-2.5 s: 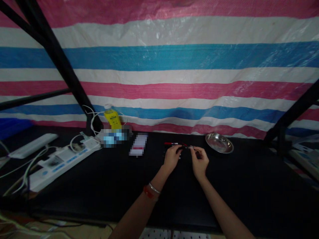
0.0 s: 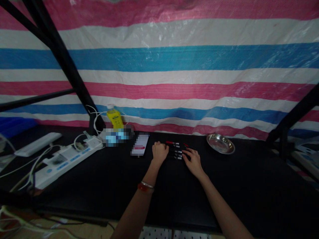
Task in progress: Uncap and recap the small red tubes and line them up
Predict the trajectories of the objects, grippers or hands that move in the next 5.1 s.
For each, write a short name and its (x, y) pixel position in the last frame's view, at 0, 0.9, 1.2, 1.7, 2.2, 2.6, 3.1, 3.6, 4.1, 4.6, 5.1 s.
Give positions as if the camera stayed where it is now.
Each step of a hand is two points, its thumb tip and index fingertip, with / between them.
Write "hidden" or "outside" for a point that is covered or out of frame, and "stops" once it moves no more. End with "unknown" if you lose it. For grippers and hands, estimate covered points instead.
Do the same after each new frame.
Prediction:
small black cap: hidden (194, 153) (193, 152) (189, 150) (191, 150) (192, 150) (194, 151) (189, 150) (187, 149) (189, 148) (186, 152)
left hand: (167, 145)/(165, 148) (180, 149)/(181, 146) (180, 149)/(182, 146) (187, 154)/(191, 151) (182, 147)/(184, 146) (182, 148)/(183, 146) (187, 150)/(189, 149) (187, 152)/(190, 151) (187, 152)/(188, 146) (173, 145)/(172, 143) (176, 148)/(175, 145)
right hand: (183, 154)/(182, 151) (192, 153)/(192, 148) (192, 152)/(191, 150) (187, 151)/(189, 148) (191, 153)/(188, 144) (196, 153)/(192, 147) (194, 151)/(192, 149) (191, 149)/(192, 148) (188, 150)/(189, 149) (192, 149)/(191, 146) (187, 152)/(185, 149)

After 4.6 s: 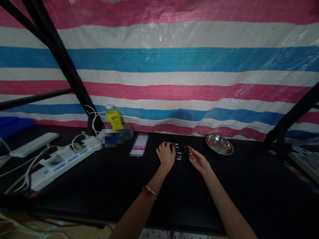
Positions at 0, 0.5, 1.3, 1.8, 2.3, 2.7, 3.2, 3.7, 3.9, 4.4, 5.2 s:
black pen-like tube: (174, 147) (175, 149) (176, 149) (177, 145) (183, 148) (185, 148) (187, 147) (178, 148) stops
small black cap: (188, 149) (185, 153) (183, 155) (186, 151) (193, 148) (189, 146) hidden hidden hidden hidden hidden
left hand: (173, 146)/(171, 144) (175, 148)/(174, 146) (175, 149)/(175, 148) (174, 148)/(177, 144) (181, 151)/(183, 146) (184, 152)/(186, 147) (182, 150)/(184, 146) (169, 147)/(174, 145) (167, 147)/(171, 146) (169, 147)/(172, 146) (175, 148)/(179, 145)
right hand: (191, 150)/(190, 147) (186, 153)/(184, 150) (185, 156)/(182, 152) (189, 153)/(186, 147) (194, 148)/(195, 145) (190, 150)/(191, 144) (194, 148)/(197, 145) (184, 149)/(184, 148) (182, 149)/(182, 148) (186, 145)/(186, 141) (186, 147)/(186, 149)

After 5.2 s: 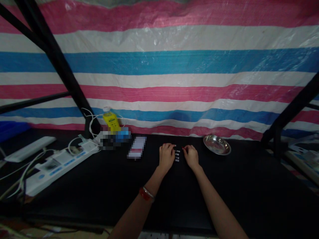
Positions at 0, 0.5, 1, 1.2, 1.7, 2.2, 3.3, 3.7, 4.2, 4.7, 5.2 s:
red pen-like tube: (171, 145) (171, 145) (171, 145) (171, 145) (170, 145) (170, 145) (170, 145) (170, 145) (171, 145) (174, 146) (179, 143)
small red cap: (183, 148) (182, 144) (179, 146) (180, 146) (180, 145) (177, 146) (177, 148) hidden hidden hidden hidden
left hand: (173, 149)/(176, 146) (179, 150)/(180, 145) (178, 150)/(179, 143) (178, 150)/(180, 144) (177, 148)/(178, 146) (174, 147)/(176, 145) (174, 148)/(177, 147) (176, 149)/(179, 142) (168, 146)/(166, 142) (173, 148)/(173, 145) (175, 148)/(177, 143)
right hand: (184, 148)/(184, 150) (183, 146)/(182, 146) (179, 148)/(178, 148) (180, 147)/(179, 147) (181, 147)/(179, 145) (177, 149)/(175, 145) (177, 149)/(175, 148) (179, 148)/(178, 145) (184, 146)/(182, 146) (184, 148)/(181, 148) (189, 146)/(186, 141)

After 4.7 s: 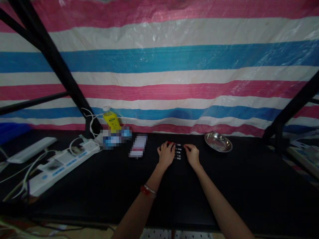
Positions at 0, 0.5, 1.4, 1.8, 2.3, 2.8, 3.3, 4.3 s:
red pen-like tube: (175, 144) (180, 141) (178, 143) (176, 143) (175, 146) (175, 147) (176, 148) (177, 148)
left hand: (174, 146)/(174, 143) (176, 146)/(178, 141) (174, 145)/(175, 142) (168, 144)/(170, 143) (175, 148)/(176, 143) (175, 148)/(173, 145) (177, 149)/(174, 146) (178, 152)/(174, 147)
right hand: (185, 146)/(182, 146) (190, 144)/(187, 139) (186, 144)/(186, 142) (184, 144)/(184, 143) (181, 147)/(180, 146) (187, 148)/(184, 144) stops

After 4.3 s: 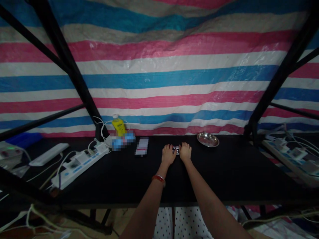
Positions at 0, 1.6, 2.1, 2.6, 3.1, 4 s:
left hand: (176, 150)/(172, 145) (172, 146)/(171, 141) (180, 143)/(183, 143) (206, 146)/(209, 151) (165, 128)/(167, 130) (165, 143)/(167, 143)
right hand: (181, 145)/(181, 143) (189, 142)/(188, 142) (129, 173)/(124, 184) unknown

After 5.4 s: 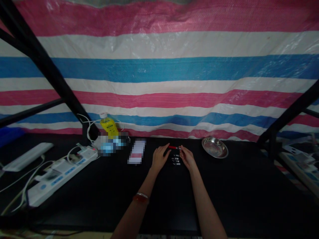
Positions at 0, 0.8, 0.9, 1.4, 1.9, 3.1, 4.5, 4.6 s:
black pen-like tube: (172, 155) (172, 155) (172, 155) (172, 155) (172, 155) (180, 147) (175, 149) (175, 150)
right hand: (181, 146)/(180, 147) (185, 148)/(186, 145) (186, 148)/(185, 146) (185, 150)/(182, 148) (189, 151)/(187, 148) (188, 148)/(187, 148) (187, 150)/(185, 146) (189, 150)/(188, 146)

